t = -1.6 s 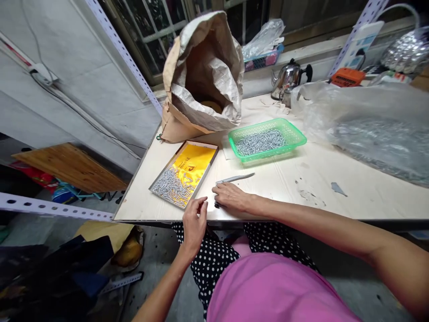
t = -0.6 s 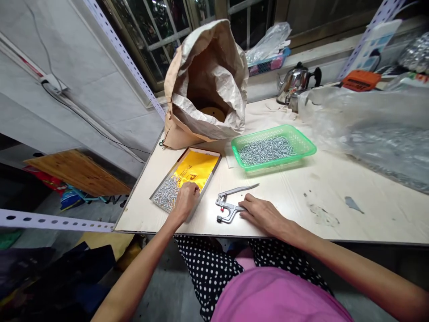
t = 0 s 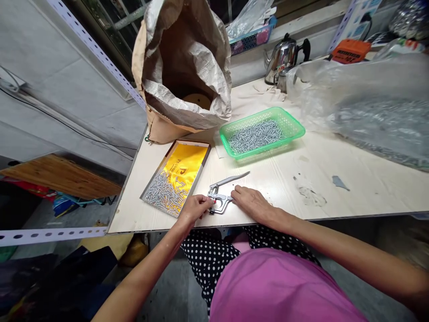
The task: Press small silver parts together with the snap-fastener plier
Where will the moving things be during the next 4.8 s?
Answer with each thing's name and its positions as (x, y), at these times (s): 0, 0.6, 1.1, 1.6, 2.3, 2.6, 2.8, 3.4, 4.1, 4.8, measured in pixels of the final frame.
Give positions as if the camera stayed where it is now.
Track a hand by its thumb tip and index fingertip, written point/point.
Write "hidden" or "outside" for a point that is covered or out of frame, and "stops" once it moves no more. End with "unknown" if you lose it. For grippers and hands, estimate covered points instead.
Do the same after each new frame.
silver snap-fastener plier: (223, 194) (223, 194) (222, 197) (224, 202) (223, 200) (224, 201) (223, 201) (228, 204) (227, 198) (219, 196)
small silver part: (214, 201) (213, 204) (214, 208) (216, 215) (216, 216) (217, 216) (217, 216) (217, 217) hidden hidden
left hand: (215, 201)/(212, 205) (217, 203)/(212, 207) (220, 211)/(210, 214) (223, 218)/(212, 222) (222, 218)/(213, 221) (222, 218)/(213, 221) (223, 217)/(214, 220) (219, 215)/(214, 222) (231, 201)/(227, 191) (236, 209)/(235, 195)
right hand: (234, 200)/(234, 199) (236, 198)/(234, 200) (236, 200)/(234, 201) (239, 206)/(237, 209) (230, 179)/(230, 182) (229, 179)/(231, 182) (233, 183)/(235, 186) (239, 210)/(240, 195) (235, 198)/(234, 189) (232, 191)/(230, 184)

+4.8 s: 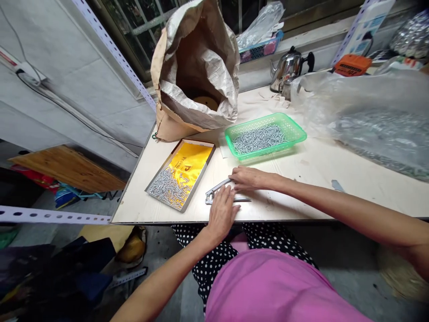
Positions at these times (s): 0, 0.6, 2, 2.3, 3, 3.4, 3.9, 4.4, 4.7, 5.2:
small silver part: hidden hidden hidden hidden hidden hidden (207, 189) (217, 203) (217, 205) (220, 210)
left hand: (237, 205)/(236, 192) (252, 218)/(246, 203) (251, 214)/(247, 196) (230, 210)/(235, 205) (179, 177)/(182, 174) (176, 174)/(174, 171) (207, 187)/(209, 189) (218, 201)/(215, 209) (219, 204)/(214, 211) (226, 211)/(213, 215)
right hand: (234, 189)/(232, 182) (215, 207)/(216, 206) (179, 175)/(180, 179) (183, 172)/(183, 174) (172, 177)/(180, 182) (187, 170)/(185, 171) (211, 189)/(202, 185) (239, 199)/(234, 196) (241, 200)/(235, 197) (240, 207)/(233, 186)

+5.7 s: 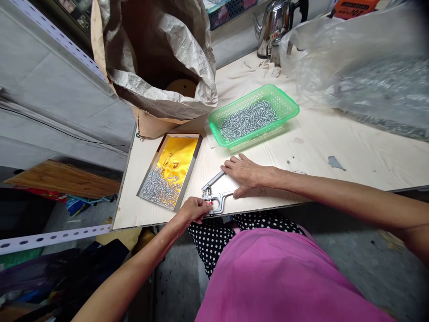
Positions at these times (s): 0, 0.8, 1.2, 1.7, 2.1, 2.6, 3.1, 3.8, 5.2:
small silver part: (212, 207) hidden hidden hidden hidden (198, 143) hidden hidden hidden
small silver part: hidden hidden hidden hidden hidden hidden hidden (213, 195) (218, 206)
left hand: (217, 207)/(206, 213) (229, 197)/(226, 176) (230, 191)/(224, 189) (244, 208)/(242, 193) (256, 218)/(245, 196) (206, 195)/(211, 191) (167, 180)/(171, 184) (214, 195)/(213, 200) (219, 205)/(216, 212)
right hand: (232, 196)/(224, 173) (234, 195)/(229, 180) (231, 187)/(233, 188) (236, 173)/(237, 174) (208, 197)/(210, 198) (202, 148)/(201, 152) (223, 187)/(222, 187) (236, 186)/(236, 189) (232, 195)/(218, 170)

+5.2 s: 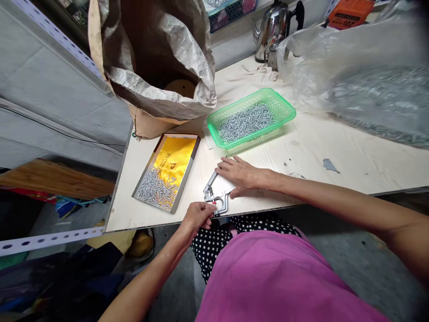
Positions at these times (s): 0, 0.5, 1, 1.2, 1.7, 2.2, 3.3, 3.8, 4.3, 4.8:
silver snap-fastener plier: (219, 192) (218, 193) (228, 186) (230, 184) (228, 185) (220, 189) (214, 195) (219, 190) stops
small silver part: hidden hidden hidden hidden hidden hidden hidden (187, 180) (211, 201) (212, 206)
left hand: (216, 206)/(214, 213) (213, 203)/(210, 212) (229, 192)/(226, 170) (232, 187)/(231, 170) (233, 183)/(233, 181) (253, 208)/(249, 192) (167, 176)/(169, 179) (186, 182)/(188, 183) (212, 200)/(211, 204) (214, 205)/(211, 212)
right hand: (230, 197)/(217, 172) (228, 194)/(225, 178) (242, 192)/(231, 171) (241, 188)/(233, 170) (238, 181)/(238, 177) (236, 160)/(236, 164) (227, 138)/(223, 129) (231, 198)/(227, 195) (233, 196)/(228, 195) (234, 197)/(229, 198)

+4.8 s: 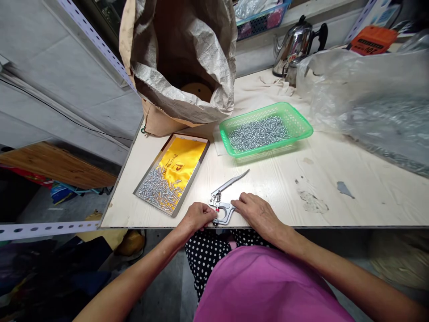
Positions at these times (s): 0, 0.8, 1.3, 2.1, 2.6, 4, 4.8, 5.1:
silver snap-fastener plier: (225, 200) (226, 203) (226, 203) (236, 197) (229, 193) (221, 198) (229, 202) (224, 194)
small silver part: (217, 214) (217, 216) (217, 216) hidden hidden hidden hidden (279, 147)
left hand: (218, 214)/(214, 220) (218, 217)/(216, 220) (217, 215)/(215, 221) (241, 204)/(238, 191) (239, 204)/(234, 186) (209, 231)/(202, 216) (205, 213)/(218, 209) (201, 205)/(211, 205)
right hand: (241, 208)/(235, 208) (244, 210)/(234, 180) (247, 208)/(242, 194) (250, 200)/(248, 193) (246, 202)/(240, 181) (208, 213)/(209, 211) (219, 220)/(212, 224) (279, 152)/(272, 146)

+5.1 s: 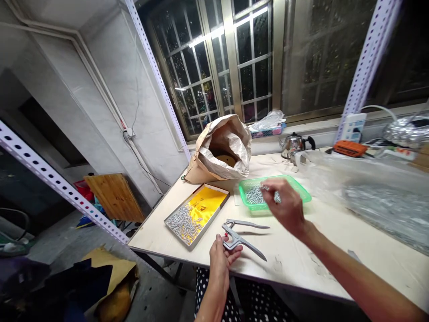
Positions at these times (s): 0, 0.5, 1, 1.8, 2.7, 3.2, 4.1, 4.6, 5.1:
silver snap-fastener plier: (239, 237) (243, 240) (242, 244) (242, 244) (245, 242) (245, 243) (245, 246) (246, 250) (248, 249)
small silver part: hidden hidden hidden hidden (238, 246) (238, 249) (239, 254) (241, 259) (243, 258)
left hand: (219, 234)/(226, 239) (226, 238)/(237, 241) (204, 218)/(206, 218) (201, 218)/(201, 220) (238, 244)/(236, 251) (239, 247)/(235, 255) (244, 254)/(237, 259) (242, 257)/(239, 264) (245, 258)/(241, 263)
right hand: (262, 189)/(259, 186) (258, 238)/(253, 223) (256, 250)/(248, 231) (250, 246)/(246, 231) (256, 244)/(254, 245) (258, 245)/(256, 247) (257, 246)/(258, 249) (254, 227)/(253, 230) (254, 223)/(255, 226)

